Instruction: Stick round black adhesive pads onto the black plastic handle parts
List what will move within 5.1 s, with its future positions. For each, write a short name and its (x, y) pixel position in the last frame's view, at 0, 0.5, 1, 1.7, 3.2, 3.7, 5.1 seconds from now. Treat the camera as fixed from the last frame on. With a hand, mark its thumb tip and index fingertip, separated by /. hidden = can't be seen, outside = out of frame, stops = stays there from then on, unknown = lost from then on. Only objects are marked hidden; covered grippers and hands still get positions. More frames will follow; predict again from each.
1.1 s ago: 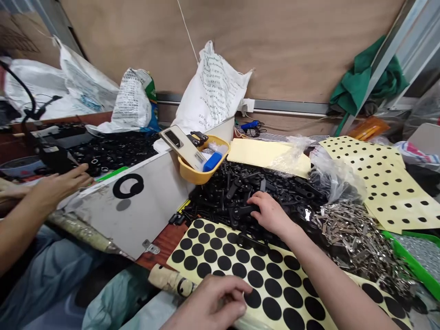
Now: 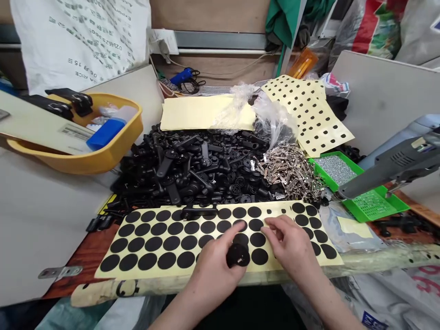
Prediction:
black plastic handle part: (237, 256) (246, 257) (245, 256) (247, 237) (245, 227) stops
round black adhesive pad: (256, 225) (254, 226) (253, 228) (259, 235) (251, 214) stops
left hand: (242, 260)/(243, 222) (236, 262)/(257, 231) (237, 262)/(257, 238) (241, 237)/(263, 236) (254, 222)/(249, 205) stops
right hand: (267, 226)/(264, 225) (266, 229)/(260, 228) (259, 235)/(257, 237) (260, 240)/(258, 241) (256, 212)/(265, 201) stops

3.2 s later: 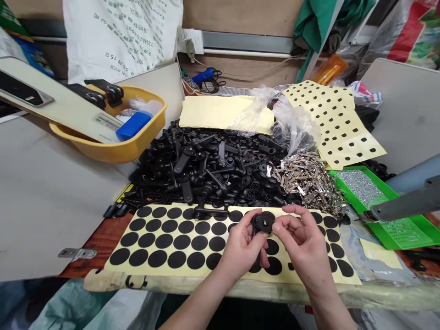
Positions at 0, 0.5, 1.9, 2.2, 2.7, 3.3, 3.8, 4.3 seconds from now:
black plastic handle part: (258, 235) (258, 235) (258, 236) (258, 236) (259, 236) (255, 244) (256, 244) (258, 240)
left hand: (270, 232)/(264, 212) (269, 232)/(265, 213) (269, 235)/(265, 214) (269, 235)/(265, 213) (269, 234)/(265, 213) (264, 226)/(265, 214) (260, 220)/(264, 216) (263, 222)/(264, 215)

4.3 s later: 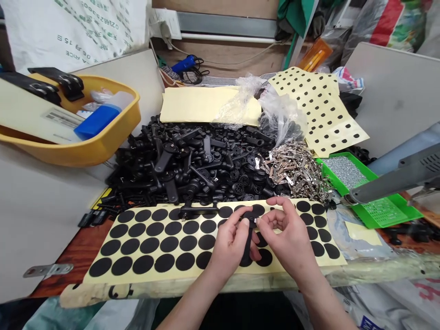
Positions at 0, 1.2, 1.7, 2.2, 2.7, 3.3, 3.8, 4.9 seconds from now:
black plastic handle part: (247, 235) (245, 247) (52, 310) hidden hidden hidden hidden hidden
black plastic handle part: (198, 212) (198, 212) (198, 212) (204, 215) (193, 241) (247, 277) (250, 273) (250, 251)
round black adhesive pad: (250, 219) (252, 245) hidden hidden hidden hidden hidden hidden
round black adhesive pad: (261, 240) (261, 240) (261, 240) (261, 240) (261, 240) (261, 240) (261, 240) (267, 252)
left hand: (252, 216)/(253, 208) (246, 272)/(255, 227) (71, 299)/(70, 296) unknown
right hand: (258, 218)/(266, 205) (266, 234)/(265, 225) unknown

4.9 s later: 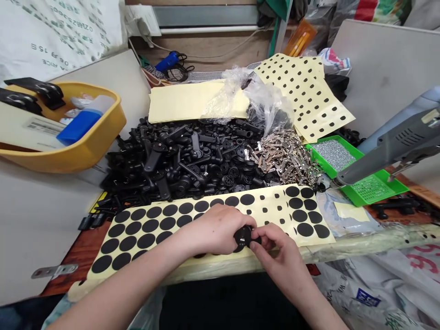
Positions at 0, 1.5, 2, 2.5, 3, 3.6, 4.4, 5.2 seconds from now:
black plastic handle part: (242, 237) (236, 216) (234, 214) (234, 215) (234, 216) (236, 216) (237, 216) (233, 223)
round black adhesive pad: (255, 236) (245, 205) (230, 205) (232, 203) (233, 203) (233, 205) (234, 204) (229, 206)
left hand: (234, 239)/(255, 239) (237, 211)/(235, 192) (234, 211)/(232, 191) (236, 210)/(234, 191) (237, 210)/(234, 192) (237, 212)/(234, 192) (237, 212)/(235, 192) (228, 204)/(235, 197)
right hand: (255, 241)/(250, 241) (255, 205)/(267, 187) (234, 201)/(248, 189) (236, 199)/(248, 187) (236, 199)/(248, 187) (233, 200)/(246, 188) (235, 200)/(248, 188) (234, 204)/(245, 190)

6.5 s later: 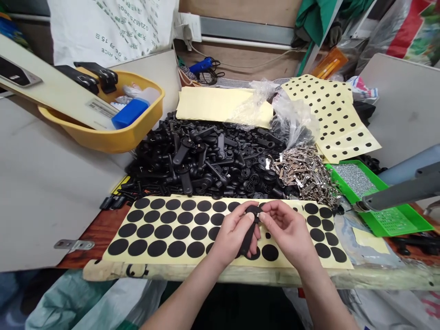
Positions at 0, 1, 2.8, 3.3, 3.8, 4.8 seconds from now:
black plastic handle part: (249, 230) (248, 231) (58, 288) hidden hidden hidden
black plastic handle part: hidden hidden hidden hidden (224, 177) (261, 250)
left hand: (255, 212)/(259, 205) (262, 227)/(261, 208) (90, 274)/(92, 273) unknown
right hand: (258, 212)/(263, 211) (258, 221)/(261, 219) unknown

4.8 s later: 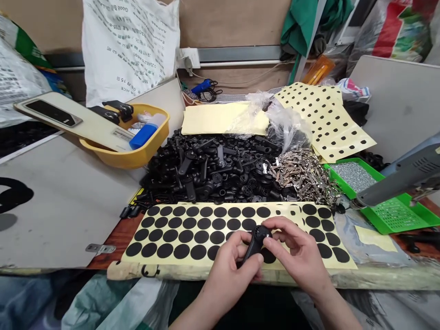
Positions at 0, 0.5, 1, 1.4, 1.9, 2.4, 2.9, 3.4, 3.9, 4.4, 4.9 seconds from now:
black plastic handle part: (255, 246) (254, 248) (253, 252) (255, 262) (251, 250) (242, 244) (236, 238) (256, 255) (258, 263) (256, 255) (263, 248)
round black adhesive pad: (268, 255) (268, 255) (268, 255) (268, 255) (268, 255) (268, 255) (268, 255) (268, 255) (268, 259) (261, 268) (263, 272)
left hand: (265, 254)/(258, 248) (267, 258)/(263, 230) (259, 252)/(257, 234) (262, 277)/(260, 233) (237, 254)/(243, 222) (244, 242)/(256, 243) (236, 232)/(246, 246) (260, 260)/(262, 274) (261, 268)/(257, 281) (263, 258)/(265, 274) (266, 254)/(263, 268)
right hand: (266, 237)/(263, 227) (260, 247)/(258, 231) (273, 246)/(268, 234) (267, 256)/(261, 246) (268, 248)/(269, 256) (255, 258)/(260, 268) (272, 249)/(275, 255) (276, 257)/(275, 254) (276, 259)/(274, 262) (273, 269)/(268, 271) (271, 275)/(266, 271)

